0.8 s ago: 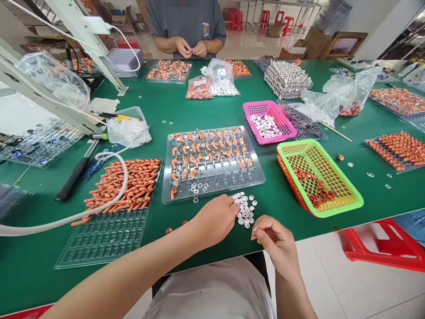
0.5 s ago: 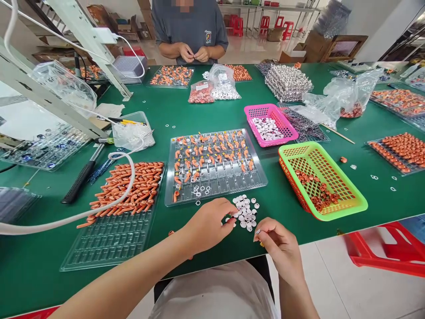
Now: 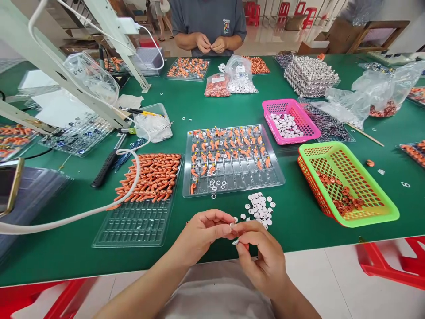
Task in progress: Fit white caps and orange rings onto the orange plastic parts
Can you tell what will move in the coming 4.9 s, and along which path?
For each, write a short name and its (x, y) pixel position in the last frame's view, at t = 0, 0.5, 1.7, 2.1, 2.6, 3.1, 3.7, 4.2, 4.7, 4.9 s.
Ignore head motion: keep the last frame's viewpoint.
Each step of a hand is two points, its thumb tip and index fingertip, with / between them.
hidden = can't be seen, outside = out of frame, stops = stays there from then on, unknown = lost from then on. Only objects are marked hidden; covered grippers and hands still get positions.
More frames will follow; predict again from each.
orange plastic part: (242, 244) (232, 245) (230, 232) (228, 232) (231, 232) (235, 233) (231, 234) (228, 235) (234, 233) (231, 236)
small white cap: (232, 226) (225, 222) (227, 230) (226, 231) (228, 231) (229, 231) hidden hidden (230, 233) (229, 235)
left hand: (234, 228)/(235, 223) (228, 228)/(228, 220) (223, 234)/(231, 233) (222, 233)/(231, 234) (231, 237)/(234, 234) (231, 231)/(231, 230) (227, 231)/(228, 233) (224, 232)/(226, 234) (230, 237)/(231, 231) (230, 239)/(226, 232)
right hand: (242, 247)/(238, 248) (233, 246)/(227, 247) (231, 230)/(235, 240) (231, 231)/(235, 241) (232, 231)/(238, 239) (238, 239)/(237, 234) (235, 239)/(233, 235) (230, 244)/(227, 235) (237, 237)/(231, 230) (235, 240)/(230, 239)

